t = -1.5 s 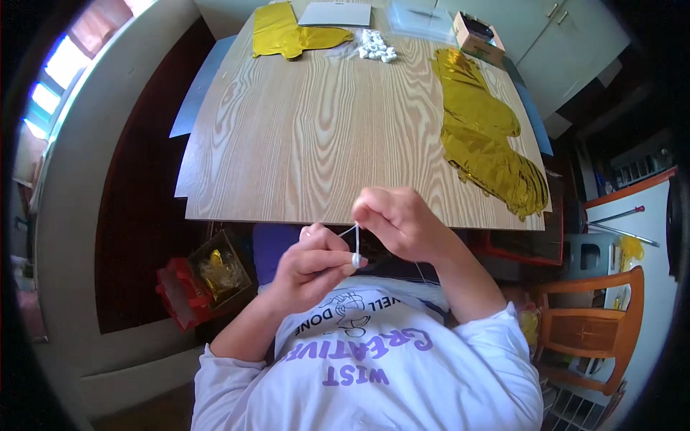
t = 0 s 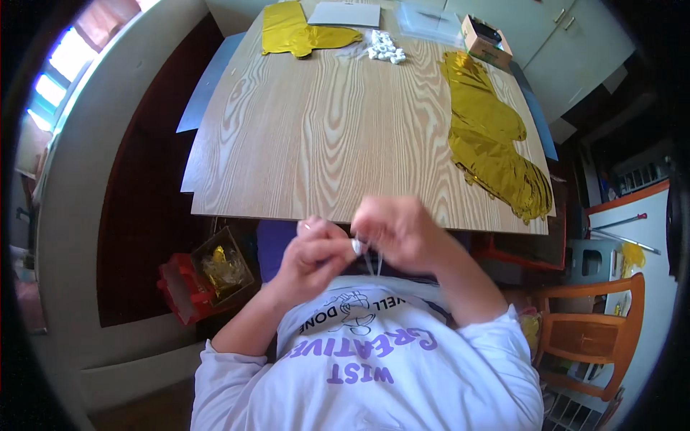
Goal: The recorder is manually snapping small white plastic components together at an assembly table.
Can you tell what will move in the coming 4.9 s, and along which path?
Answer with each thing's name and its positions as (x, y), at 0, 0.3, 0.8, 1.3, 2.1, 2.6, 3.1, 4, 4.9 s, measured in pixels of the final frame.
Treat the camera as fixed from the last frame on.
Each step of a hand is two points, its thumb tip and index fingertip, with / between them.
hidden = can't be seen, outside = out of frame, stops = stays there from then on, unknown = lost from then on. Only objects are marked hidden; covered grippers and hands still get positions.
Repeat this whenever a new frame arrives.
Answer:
small white ribbon coil: (357, 247) (358, 244) (327, 211) (352, 236) (338, 218) (344, 220) (351, 233) (365, 246) (399, 104)
left hand: (344, 250)/(350, 245) (342, 243)/(349, 234) (332, 228)/(339, 217) (345, 238)/(355, 232) (328, 225)/(344, 215) (343, 231)/(348, 220) (349, 238)/(352, 240) (365, 253)/(366, 254) (331, 194)/(342, 175)
right hand: (347, 242)/(356, 241) (346, 240)/(355, 242) (336, 254)/(348, 254) (345, 210)/(358, 213) (349, 227)/(343, 194) (361, 226)/(365, 222) (367, 234)/(360, 228) (375, 251)/(374, 240) (398, 103)/(402, 102)

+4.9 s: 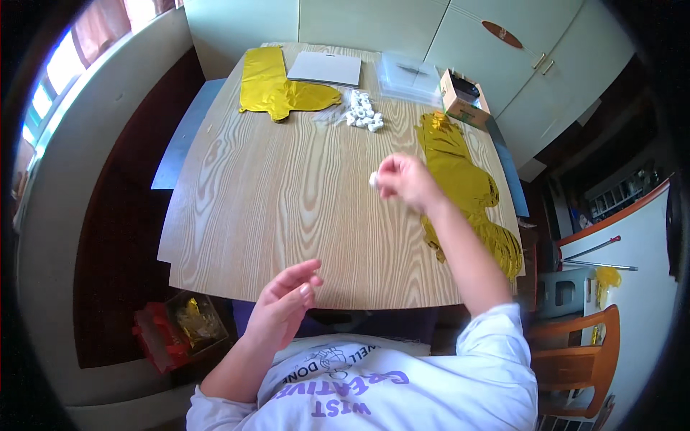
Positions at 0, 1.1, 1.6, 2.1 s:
long bundle of white ribbon strands: (350, 340) (350, 340) (335, 361) (361, 355)
left hand: (306, 285)/(316, 264) (291, 349)/(288, 334) (287, 366)/(292, 342) (293, 356)/(292, 346)
right hand: (373, 179)/(377, 178) (367, 345)/(368, 334) (385, 367)/(382, 355) (409, 351)/(410, 342)

